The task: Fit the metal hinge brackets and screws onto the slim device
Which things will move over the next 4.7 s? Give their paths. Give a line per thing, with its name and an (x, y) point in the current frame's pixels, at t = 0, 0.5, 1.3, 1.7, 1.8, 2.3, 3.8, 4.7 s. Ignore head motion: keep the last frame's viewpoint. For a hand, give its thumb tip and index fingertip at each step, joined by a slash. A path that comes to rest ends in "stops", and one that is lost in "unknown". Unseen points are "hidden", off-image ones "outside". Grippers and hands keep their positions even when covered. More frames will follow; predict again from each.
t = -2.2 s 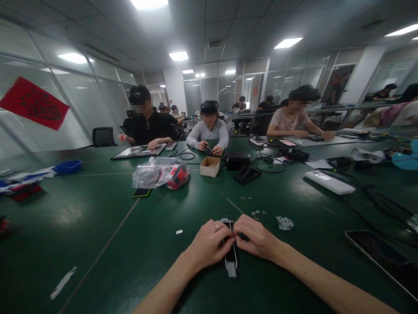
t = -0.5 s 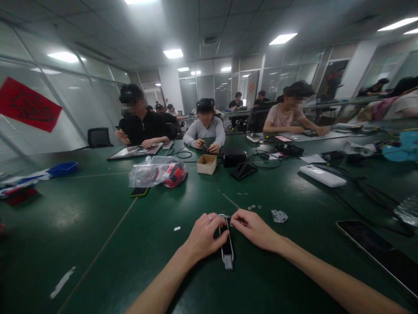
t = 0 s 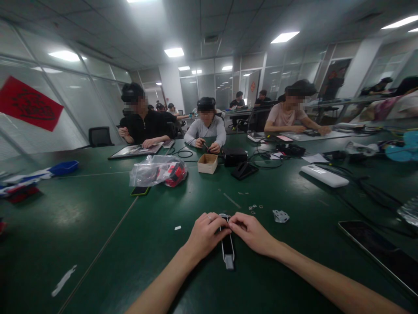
left hand: (229, 229)/(227, 227) (212, 218)/(215, 216) (212, 220)/(214, 218) stops
right hand: (228, 224)/(230, 230) (235, 216)/(234, 218) (233, 217)/(232, 218) (233, 217)/(232, 219) (234, 217)/(231, 219) (232, 216)/(230, 218) (232, 217)/(231, 218) (264, 198)/(261, 199)

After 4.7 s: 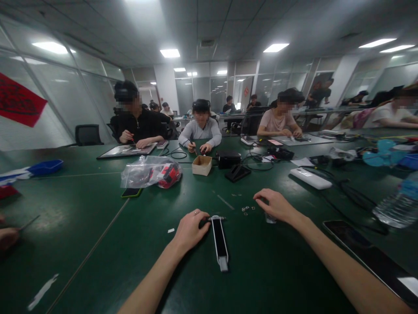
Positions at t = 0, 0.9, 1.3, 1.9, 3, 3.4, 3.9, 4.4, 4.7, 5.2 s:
left hand: (208, 223)/(211, 219) (207, 223)/(210, 218) (216, 225)/(219, 219) (221, 229)/(224, 225) (207, 221)/(209, 221) (208, 221)/(210, 220) (210, 222)/(212, 219) (209, 222)/(211, 220) stops
right hand: (256, 200)/(254, 201) (246, 209)/(245, 211) (229, 219)/(226, 221) (224, 227)/(221, 228) (226, 220)/(224, 220) (226, 219)/(224, 220) (227, 220)/(224, 220) (234, 211)/(231, 210) (247, 204)/(244, 203) (246, 209)/(243, 211)

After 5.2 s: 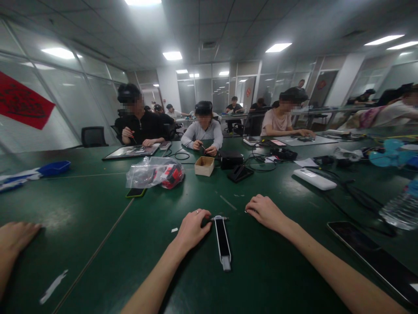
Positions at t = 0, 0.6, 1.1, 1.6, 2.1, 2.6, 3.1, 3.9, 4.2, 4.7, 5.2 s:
left hand: (210, 223)/(211, 217) (210, 224)/(211, 218) (211, 225)/(212, 216) (217, 226)/(217, 218) (223, 227)/(222, 227) (221, 225)/(224, 224) (205, 220)/(207, 218) (210, 222)/(212, 221) stops
right hand: (249, 210)/(246, 211) (246, 212)/(246, 212) (245, 209)/(246, 210) (231, 218)/(230, 220) (225, 224)/(226, 228) (226, 224)/(225, 226) (233, 214)/(231, 214) (231, 219)/(229, 219) (231, 219)/(228, 219) (233, 216)/(230, 215) (261, 204)/(255, 204)

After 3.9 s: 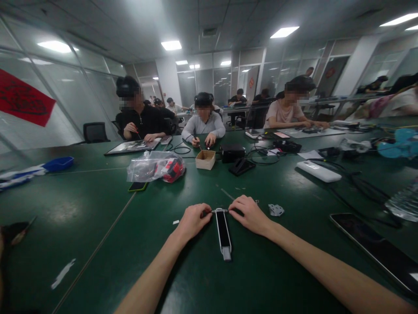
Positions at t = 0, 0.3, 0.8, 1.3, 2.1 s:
right hand: (231, 211)/(229, 211) (231, 211)/(229, 211) (234, 208)/(231, 207) (261, 196)/(256, 196) (275, 215)/(269, 204)

